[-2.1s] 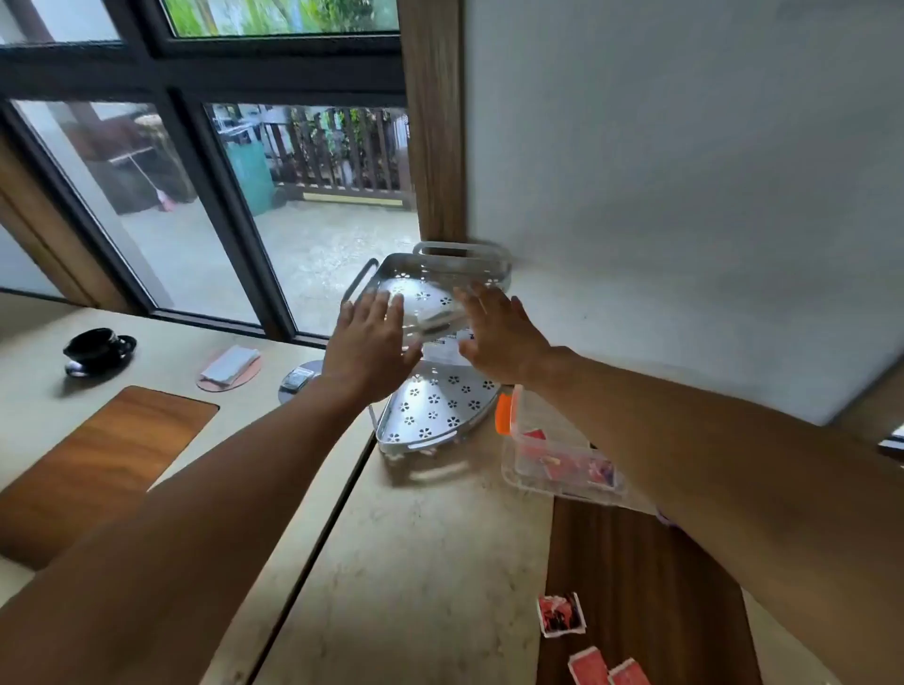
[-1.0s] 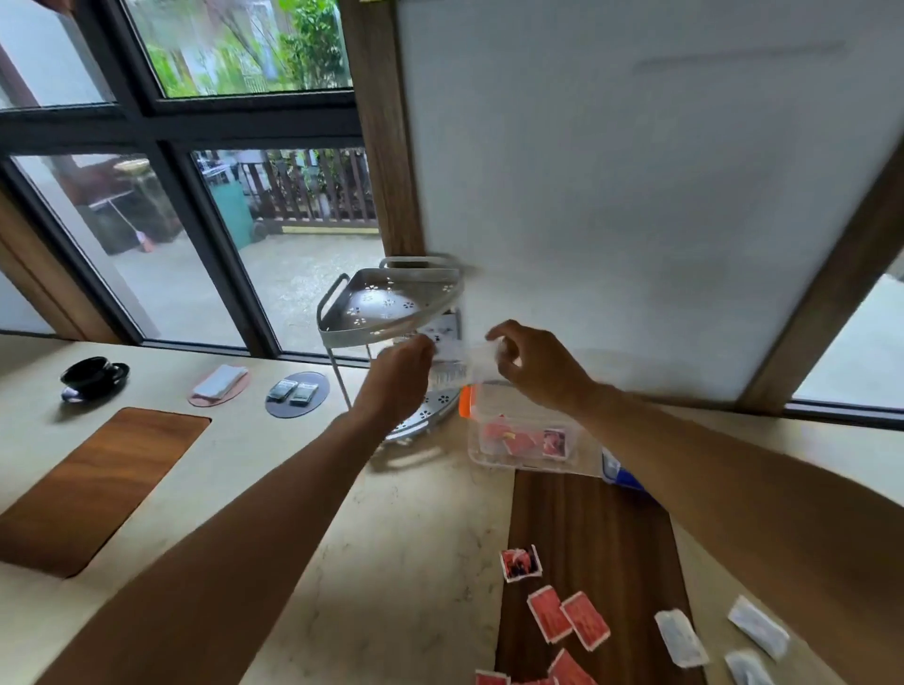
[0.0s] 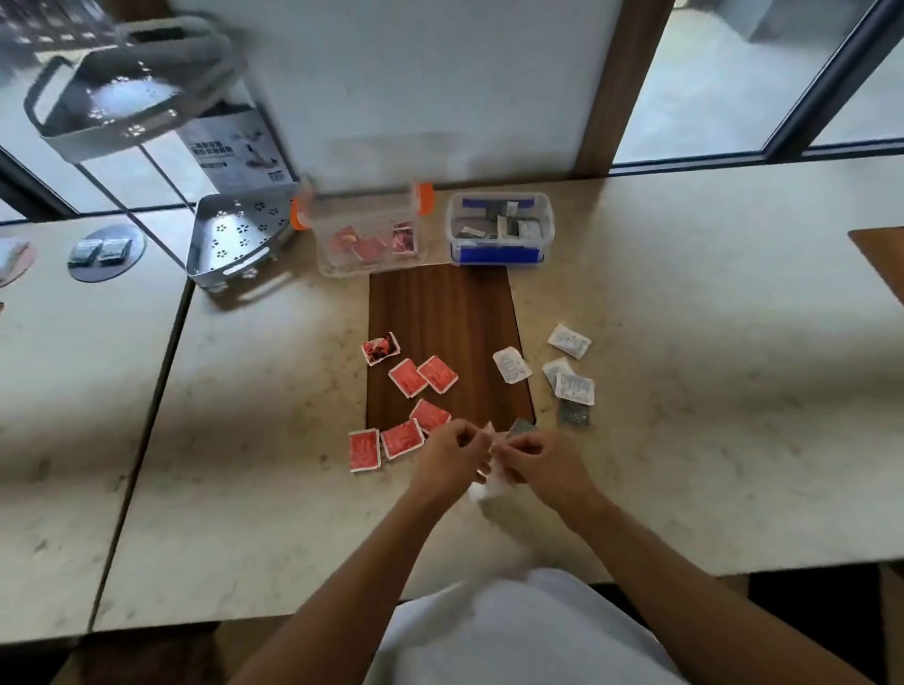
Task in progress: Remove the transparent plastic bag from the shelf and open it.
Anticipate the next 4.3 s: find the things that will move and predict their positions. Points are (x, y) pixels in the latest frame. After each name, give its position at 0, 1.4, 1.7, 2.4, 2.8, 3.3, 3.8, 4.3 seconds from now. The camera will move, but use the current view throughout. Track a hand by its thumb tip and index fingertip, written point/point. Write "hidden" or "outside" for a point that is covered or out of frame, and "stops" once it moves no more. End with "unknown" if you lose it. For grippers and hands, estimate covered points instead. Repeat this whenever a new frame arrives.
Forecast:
transparent zip plastic bag: (490, 459) (486, 466) (490, 471) (491, 464) (481, 477) (482, 403) (508, 292) (517, 214)
left hand: (484, 435)/(487, 448) (494, 468)/(491, 486) (478, 472)/(471, 488) (483, 465)/(490, 481) (486, 502)/(472, 459) (498, 430)/(507, 421) (524, 304)/(525, 304) (500, 227)/(507, 257)
right hand: (493, 446)/(493, 455) (497, 468)/(496, 475) (514, 451)/(517, 453) (497, 463)/(491, 462) (494, 466)/(492, 470) (525, 383)/(518, 380) (529, 313)/(527, 320) (522, 222)/(520, 227)

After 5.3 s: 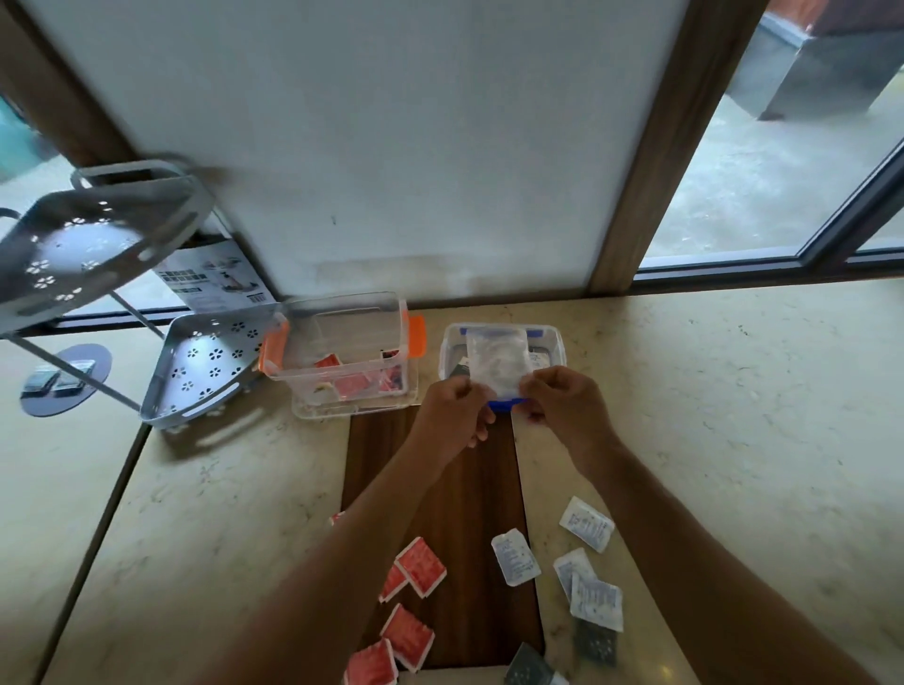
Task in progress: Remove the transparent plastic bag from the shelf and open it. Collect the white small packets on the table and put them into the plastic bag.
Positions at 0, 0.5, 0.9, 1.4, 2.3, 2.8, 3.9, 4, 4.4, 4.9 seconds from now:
transparent zip plastic bag: (499, 360) (516, 523) outside outside outside stops
grey and white small packet: (534, 669) (534, 669) (534, 669) (534, 669) (534, 669) (522, 683) outside outside outside (486, 655)
grey and white small packet: (596, 602) (596, 602) (596, 602) (596, 602) (596, 602) (596, 602) (597, 586) (589, 600) (546, 655) (511, 666)
left hand: (482, 386)/(490, 398) (505, 542)/(512, 544) outside outside outside (461, 683)/outside (513, 679)/(532, 667) (515, 666)/(534, 664) (524, 658)/(533, 667) (511, 661)/(514, 645)
right hand: (523, 382)/(523, 385) (559, 576)/(554, 574) outside outside outside/(549, 668) outside (599, 588)/(600, 573) (597, 596)/(594, 581) (546, 647)/(547, 623) outside/(513, 639)

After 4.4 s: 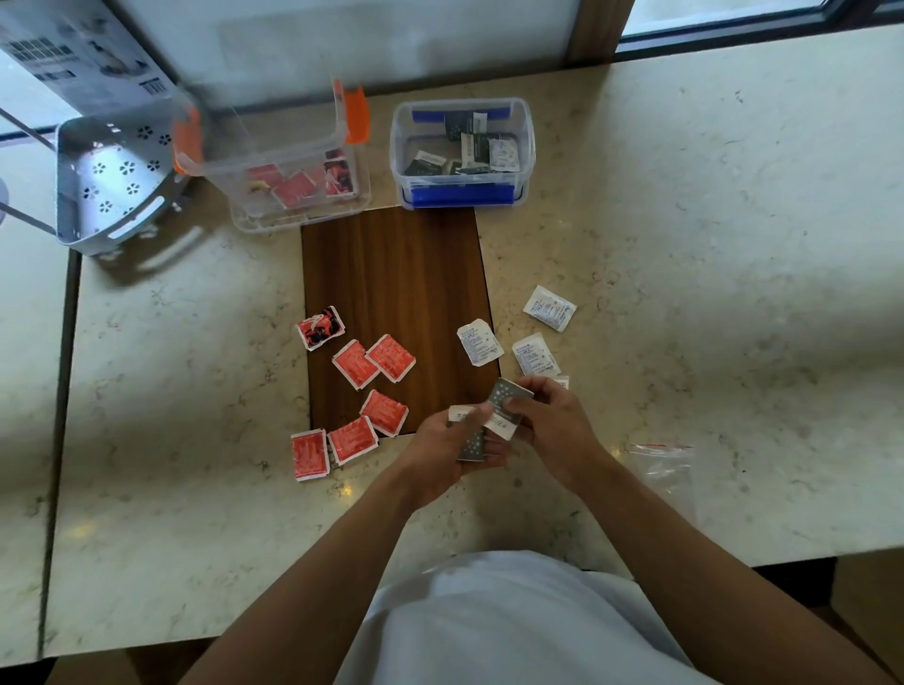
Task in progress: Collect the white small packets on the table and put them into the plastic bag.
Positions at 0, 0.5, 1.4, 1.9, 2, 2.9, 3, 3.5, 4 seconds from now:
grey and white small packet: (468, 436) (456, 415) (438, 410) hidden hidden hidden hidden hidden hidden
grey and white small packet: (507, 407) (477, 418) (468, 420) hidden hidden hidden hidden hidden hidden
grey and white small packet: (559, 383) (559, 383) (511, 394) (466, 421) (461, 417) (447, 426) (443, 427) (438, 433) hidden
grey and white small packet: (535, 357) (535, 357) (535, 357) (535, 357) (535, 357) (490, 386) (489, 391) (470, 408) (450, 432)
left hand: (487, 408)/(495, 417) (477, 414)/(480, 404) (471, 422)/(466, 400) (479, 415)/(487, 404) (471, 410)/(486, 402) (431, 376)/(467, 401) (429, 376)/(466, 403) (469, 419)/(461, 400) (460, 406)/(471, 409)
right hand: (507, 400)/(509, 385) (460, 433)/(479, 400) (520, 384)/(521, 400) (463, 425)/(476, 393) (477, 402)/(495, 372) (497, 387)/(493, 377) (492, 398)/(487, 389) (481, 385)/(475, 389) (470, 382)/(467, 368)

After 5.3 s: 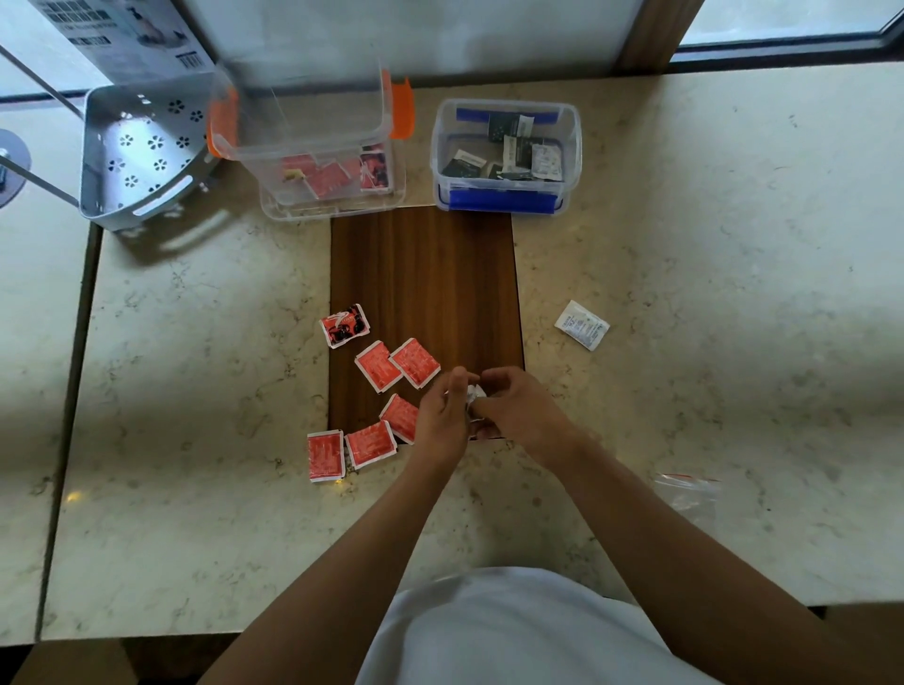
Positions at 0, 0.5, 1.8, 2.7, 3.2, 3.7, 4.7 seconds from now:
grey and white small packet: (476, 400) (470, 429) (470, 400) (473, 436) hidden hidden hidden
grey and white small packet: (582, 325) (582, 325) (582, 319) (510, 420) (458, 426) (479, 352) (507, 138)
left hand: (459, 368)/(483, 384) (456, 376)/(491, 416) (482, 372)/(482, 369) (468, 388)/(488, 408) (444, 373)/(472, 391) (474, 278)/(516, 332) (486, 127)/(485, 130)
right hand: (469, 403)/(476, 385) (495, 420)/(484, 428) (568, 346)/(572, 332) (503, 413)/(504, 399) (521, 376)/(514, 364) (467, 332)/(465, 314) (497, 135)/(506, 140)

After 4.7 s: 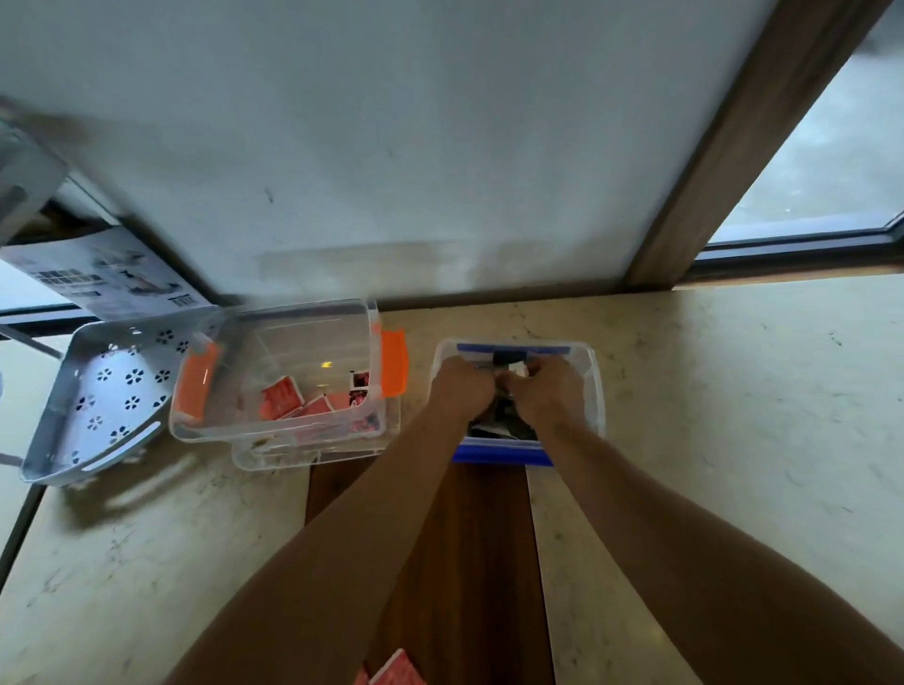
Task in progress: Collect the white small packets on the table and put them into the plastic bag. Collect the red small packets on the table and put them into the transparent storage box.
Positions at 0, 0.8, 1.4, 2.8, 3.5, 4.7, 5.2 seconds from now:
red small packet: (398, 671) (398, 671) outside outside hidden hidden hidden
left hand: (490, 367)/(489, 374) (326, 566)/(341, 571) outside outside outside outside outside
right hand: (502, 372)/(513, 375) (402, 591)/(400, 593) outside outside outside outside outside

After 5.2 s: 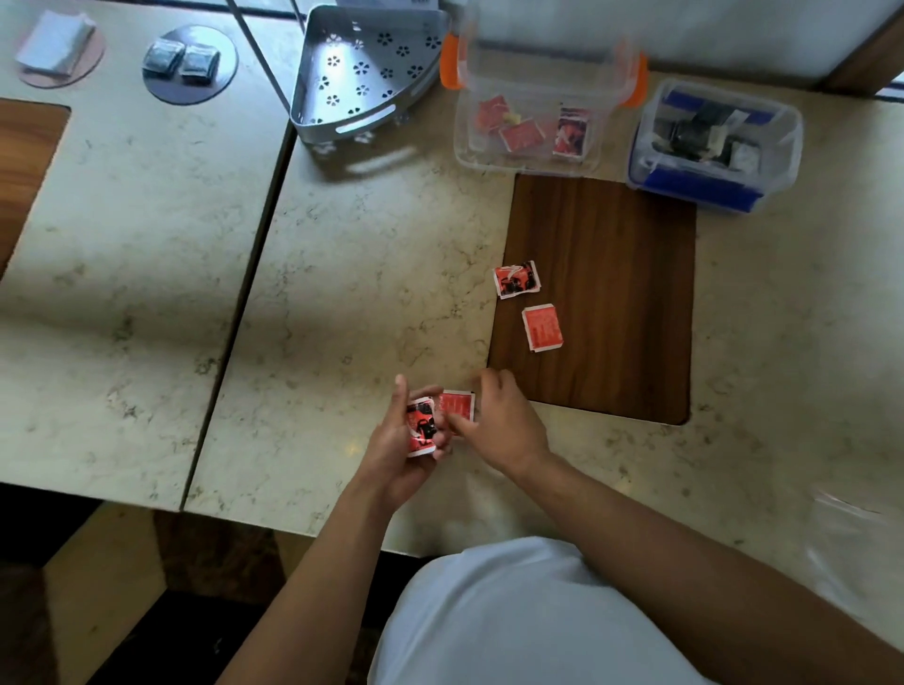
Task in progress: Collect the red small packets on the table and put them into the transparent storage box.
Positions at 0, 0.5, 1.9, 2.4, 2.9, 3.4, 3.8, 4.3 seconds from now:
red small packet: (422, 425) (420, 413) (476, 407) hidden hidden hidden hidden hidden
red small packet: (456, 407) (481, 397) (501, 378) (507, 332) (489, 326) (488, 336) (466, 308) hidden
red small packet: (542, 328) (542, 328) (542, 328) (541, 318) (527, 332) (510, 336) (476, 353) (455, 333)
left hand: (409, 377)/(446, 393) (389, 363)/(447, 383) (477, 350)/(497, 365) (503, 306)/(511, 313) (473, 302)/(495, 315) (466, 299)/(502, 326) (491, 320)/(488, 309) (454, 278)/(470, 300)
right hand: (449, 417)/(476, 385) (473, 401)/(483, 395) (500, 383)/(505, 399) (538, 312)/(544, 328) (521, 321)/(537, 314) (515, 329)/(506, 315) (501, 325)/(494, 315) (517, 287)/(518, 280)

